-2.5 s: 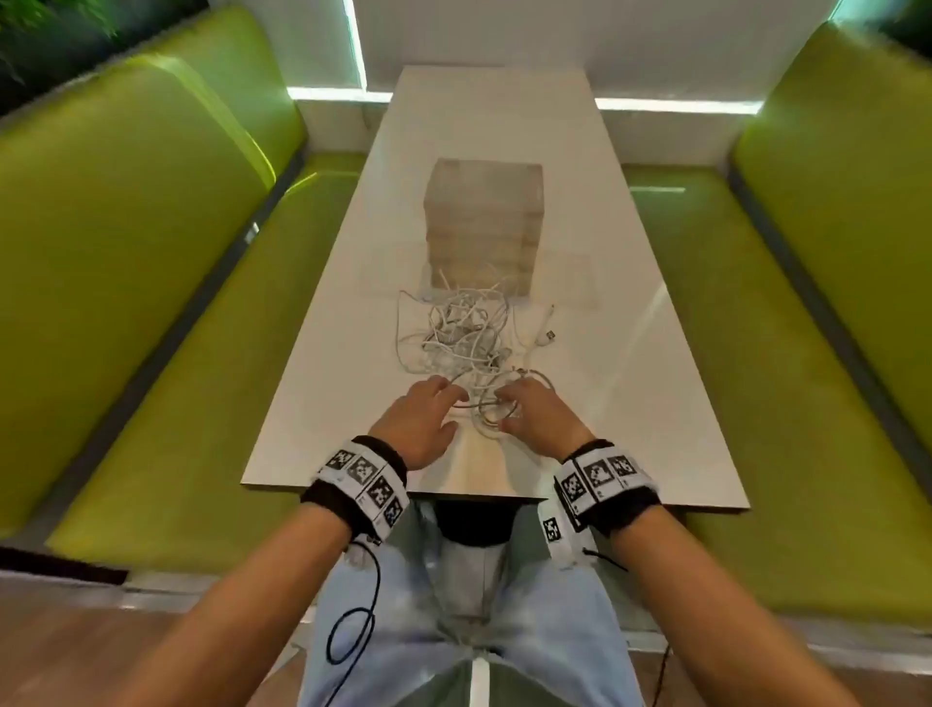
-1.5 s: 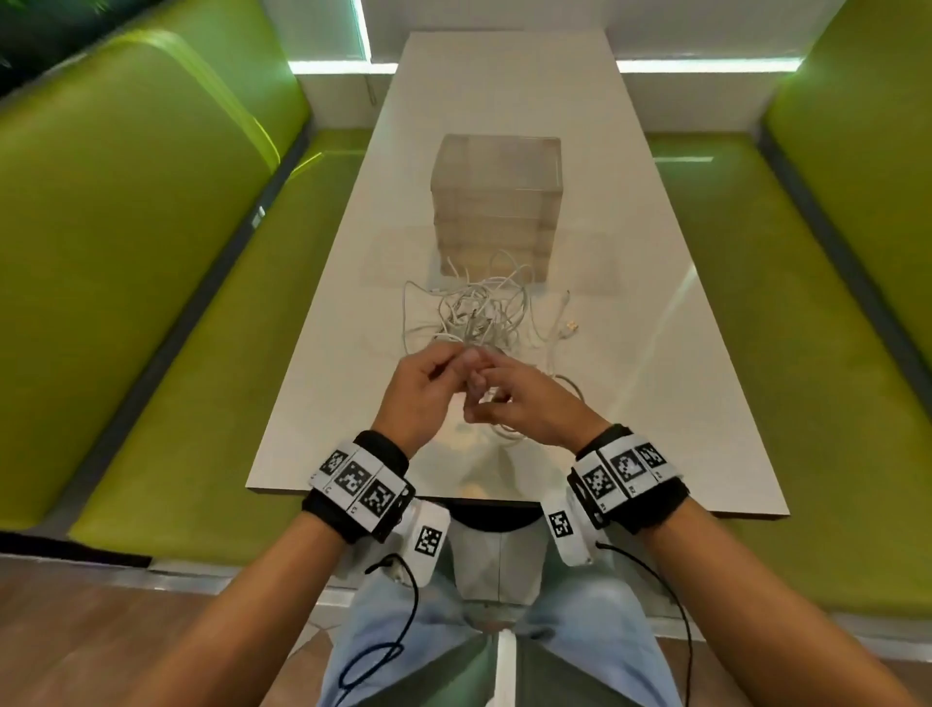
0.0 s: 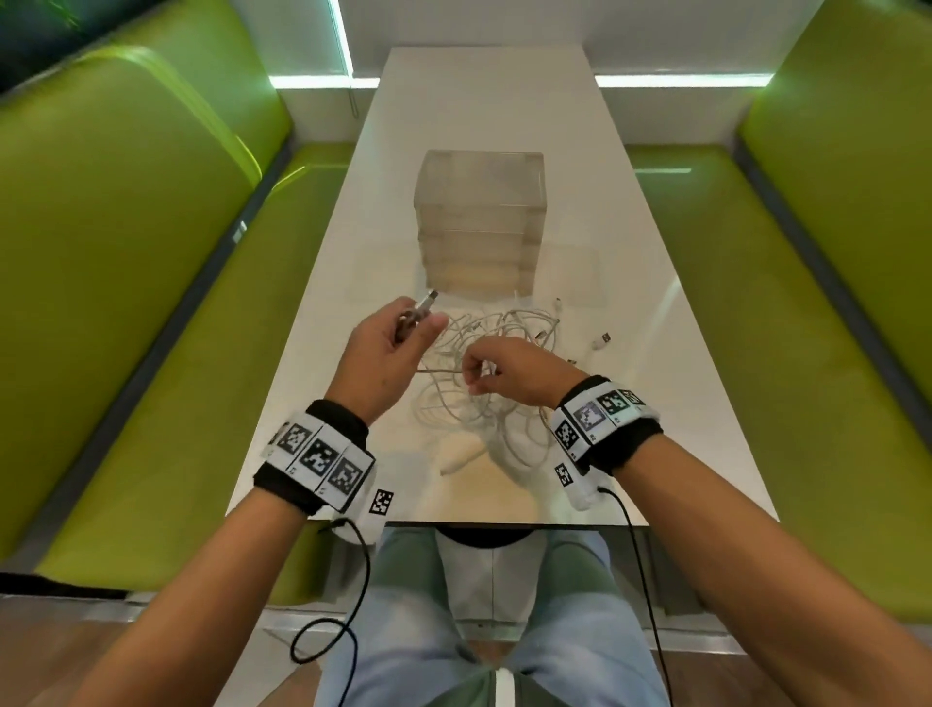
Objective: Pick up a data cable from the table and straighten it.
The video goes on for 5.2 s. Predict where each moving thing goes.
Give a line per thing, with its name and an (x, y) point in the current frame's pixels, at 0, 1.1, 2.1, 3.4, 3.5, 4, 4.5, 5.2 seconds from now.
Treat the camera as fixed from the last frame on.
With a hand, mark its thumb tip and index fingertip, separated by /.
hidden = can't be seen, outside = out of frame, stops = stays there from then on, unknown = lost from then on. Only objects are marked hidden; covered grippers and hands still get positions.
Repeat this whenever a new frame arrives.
grey braided data cable: (425, 350) (401, 366) (445, 343) (424, 315) (383, 286) (450, 339) (409, 335) (386, 331)
tangle of white data cables: (498, 364) (522, 359) (509, 365) (505, 359) (506, 360) (499, 363) (492, 362) (485, 363)
left hand: (441, 313)/(426, 341) (416, 267)/(417, 280) (470, 349)/(456, 334) (429, 283)/(431, 301) (383, 252)/(387, 268) (470, 338)/(445, 355) (427, 319)/(406, 343) (404, 304)/(384, 329)
right hand: (472, 387)/(468, 383) (465, 373)/(458, 377) (467, 359)/(455, 365) (470, 362)/(471, 365) (478, 359)/(475, 362) (467, 347)/(465, 345) (459, 361)/(457, 343) (492, 345)/(486, 334)

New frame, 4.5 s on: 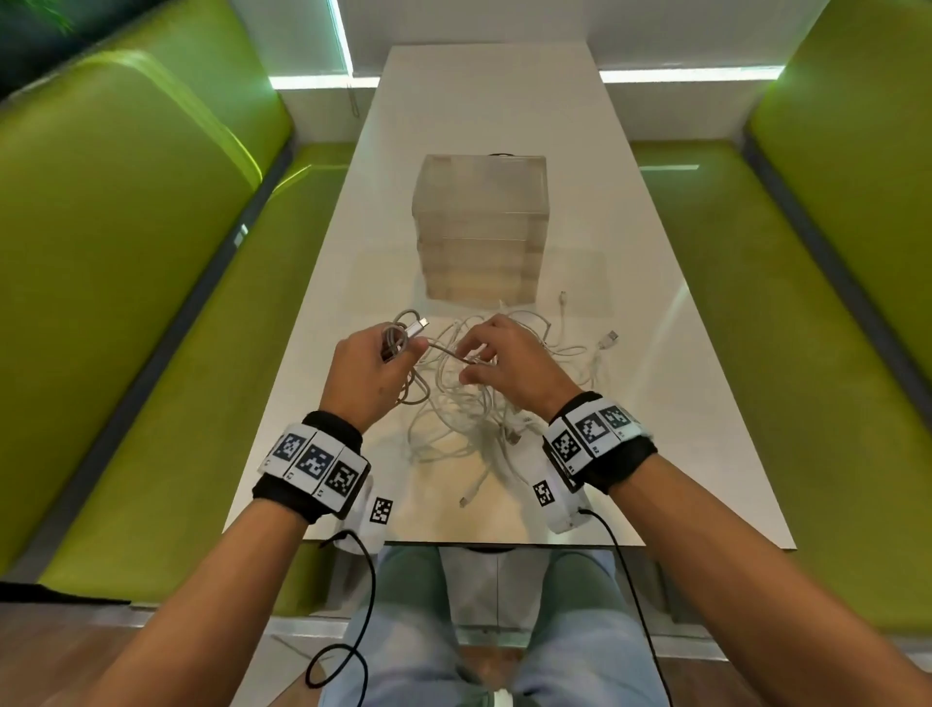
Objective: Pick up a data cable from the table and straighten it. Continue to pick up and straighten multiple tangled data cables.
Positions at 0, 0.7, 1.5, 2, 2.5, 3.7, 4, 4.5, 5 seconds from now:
grey braided data cable: (408, 350) (383, 347) (435, 425) (431, 472) (433, 458) (419, 504) (421, 500) (451, 484) (449, 479)
white data cable: hidden hidden hidden (552, 454) (552, 454) (502, 471) (487, 438) (478, 428) (460, 413)
left hand: (425, 334)/(404, 357) (401, 319)/(381, 345) (471, 426)/(458, 422) (426, 389)/(442, 413) (438, 402)/(444, 415) (423, 399)/(443, 412) (414, 406)/(442, 415) (458, 392)/(485, 385) (446, 381)/(469, 398)
right hand: (459, 376)/(457, 356) (494, 357)/(487, 346) (474, 443)/(466, 436) (495, 560)/(483, 512) (446, 516)/(438, 516) (494, 486)/(474, 474) (486, 438)/(481, 440) (468, 394)/(463, 410) (454, 416)/(457, 431)

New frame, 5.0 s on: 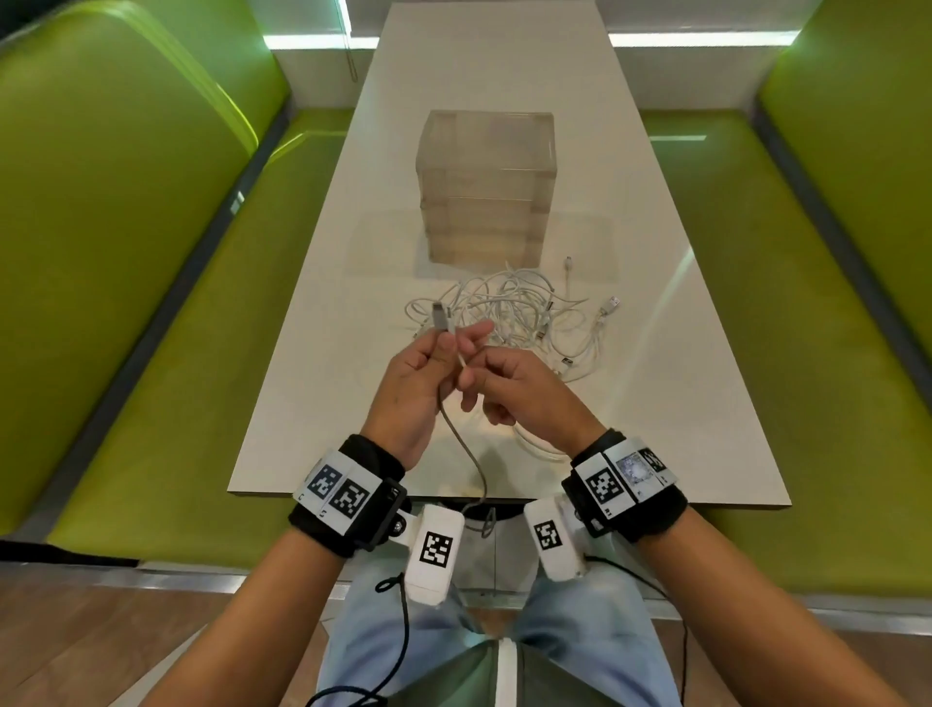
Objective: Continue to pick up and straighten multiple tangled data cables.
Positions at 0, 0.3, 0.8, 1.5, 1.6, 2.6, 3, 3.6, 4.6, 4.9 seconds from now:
grey braided data cable: (454, 430) (434, 397) (434, 385) (410, 437) (415, 440) (415, 392) (409, 420) (389, 393) (397, 391) (426, 412)
white data cable: (466, 364) (412, 346) (395, 319) (457, 336) (458, 334) (380, 311) (459, 317) (403, 284) (403, 277) (469, 317)
left hand: (452, 334)/(475, 350) (349, 259)/(373, 283) (342, 237)/(374, 266) (467, 339)/(472, 328) (465, 334)/(479, 326) (341, 238)/(370, 269) (480, 324)/(459, 341) (381, 253)/(381, 283) (426, 250)/(413, 285) (491, 311)/(482, 338)
right hand: (459, 370)/(462, 385) (491, 343)/(485, 354) (428, 356)/(424, 326) (462, 337)/(454, 344) (460, 338)/(452, 343) (491, 317)/(475, 329) (471, 323)/(467, 325) (483, 312)/(477, 314) stops

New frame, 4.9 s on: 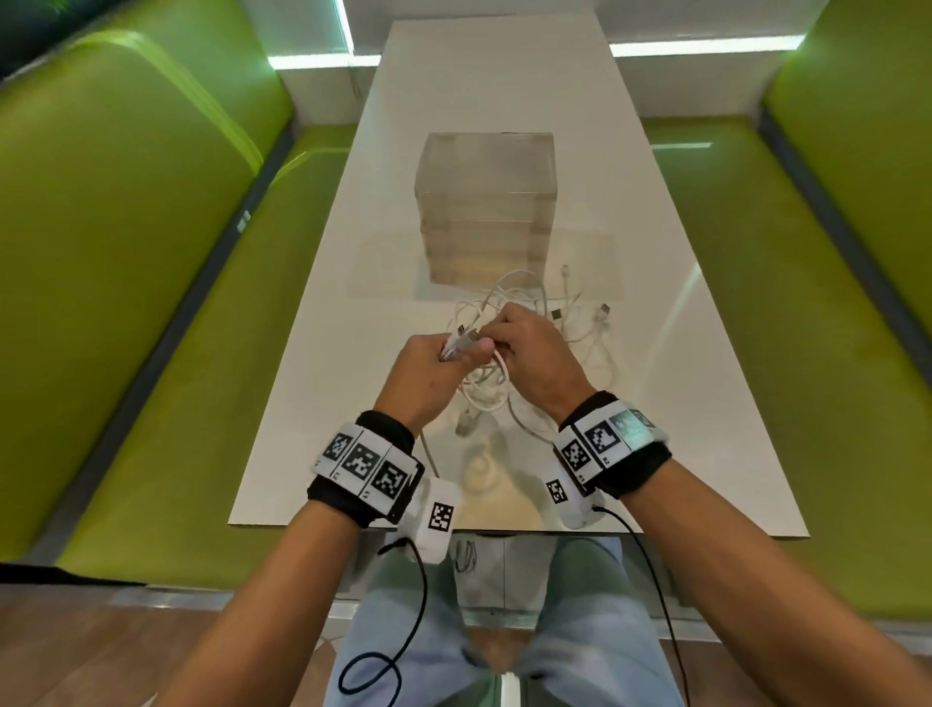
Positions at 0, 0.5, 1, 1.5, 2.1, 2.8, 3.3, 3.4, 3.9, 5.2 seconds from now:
grey braided data cable: (427, 445) (429, 441) (364, 424) (405, 490) (410, 467) (436, 481) (430, 461) (437, 461) (435, 442) (441, 472)
tangle of white data cables: (507, 343) (508, 342) (501, 344) (502, 372) (502, 372) (502, 372) (502, 372) (502, 372) (502, 372) (510, 356)
white data cable: (469, 347) (467, 347) (394, 343) (448, 431) (434, 506) (473, 453) (450, 463) (449, 467) (438, 445) (450, 476)
white data cable: hidden hidden hidden hidden (471, 436) (471, 436) (471, 436) (471, 436) hidden (460, 374)
left hand: (491, 341)/(483, 367) (475, 343)/(472, 371) (388, 305)/(387, 331) (479, 402)/(458, 435) (407, 342)/(444, 358) (451, 372)/(472, 382) (403, 324)/(430, 345) (423, 331)/(450, 354) (412, 334)/(442, 365) (420, 383)/(436, 388)
right hand: (483, 342)/(473, 346) (475, 350)/(470, 343) (507, 358)/(502, 355) (462, 437)/(441, 351) (467, 532)/(471, 506) (468, 444)/(480, 445) (470, 540)/(465, 486) (453, 485)/(459, 422) (439, 457)/(415, 462) (481, 384)/(477, 387)

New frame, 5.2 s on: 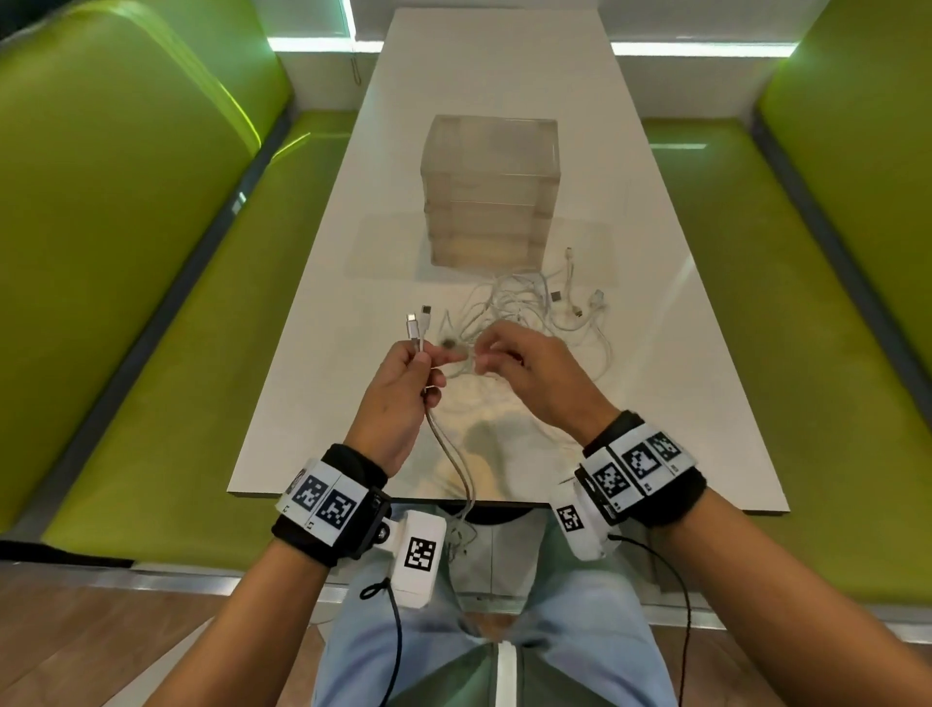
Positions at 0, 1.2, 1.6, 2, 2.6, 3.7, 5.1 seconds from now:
grey braided data cable: (443, 440) (387, 394) (443, 455) (417, 417) (434, 449) (414, 462) (419, 442)
tangle of white data cables: (517, 321) (504, 326) (527, 325) (524, 329) (523, 331) (519, 343) (519, 343)
white data cable: (451, 445) (394, 397) (448, 458) (421, 419) (438, 451) (421, 465) (425, 445)
white data cable: (463, 347) (404, 342) (479, 342) (425, 320) (461, 358) (465, 397) (451, 463)
left hand: (423, 354)/(440, 359) (327, 264)/(350, 278) (500, 357)/(481, 369) (389, 292)/(397, 310) (458, 343)/(456, 365) (469, 380)/(472, 404) (417, 324)/(429, 353)
right hand: (483, 357)/(480, 360) (486, 331)/(485, 356) (481, 323)/(495, 362) (477, 358)/(480, 385) (470, 363)/(468, 385) (484, 380)/(454, 360) (479, 499)/(480, 511)

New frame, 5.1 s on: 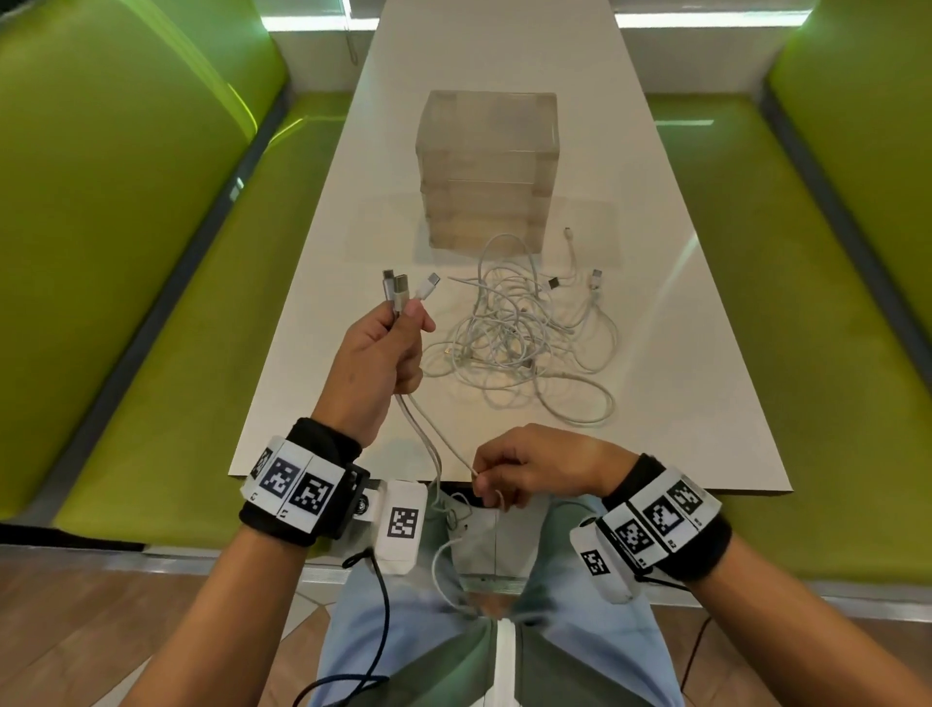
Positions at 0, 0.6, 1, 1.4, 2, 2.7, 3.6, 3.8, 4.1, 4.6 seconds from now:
grey braided data cable: (415, 423) (431, 434) (439, 426) (439, 425) (448, 425) (444, 418) (441, 434) (446, 426) (449, 425) (406, 401)
tangle of white data cables: (510, 328) (510, 328) (510, 328) (508, 312) (514, 332) (491, 348) (497, 348) (494, 354) (493, 364) (481, 359)
white data cable: (421, 426) (435, 434) (443, 426) (444, 425) (452, 425) (448, 419) (444, 434) (450, 426) (452, 425) (410, 401)
white data cable: (449, 445) (454, 446) (461, 438) (461, 436) (459, 433) (453, 425) (449, 439) (456, 432) (457, 431) (418, 408)
white data cable: (553, 283) (553, 283) (556, 282) (562, 272) (511, 300) (449, 314) (472, 312) (460, 311) (454, 313) (401, 302)
left hand: (412, 304)/(424, 333) (429, 318)/(448, 340) (448, 314)/(465, 338) (448, 322)/(457, 340) (445, 307)/(471, 315) (432, 305)/(457, 311) (465, 328)/(473, 336) (446, 331)/(459, 318) (468, 321)/(470, 301) (370, 254)/(391, 291)
right hand: (478, 480)/(479, 492) (557, 360)/(551, 355) (559, 285)/(550, 270) (576, 271)/(578, 269) (524, 305)/(526, 286) (450, 348)/(467, 322) (488, 311)/(481, 321) (490, 313)/(485, 329) (464, 326)/(463, 347) (484, 333)/(489, 344)

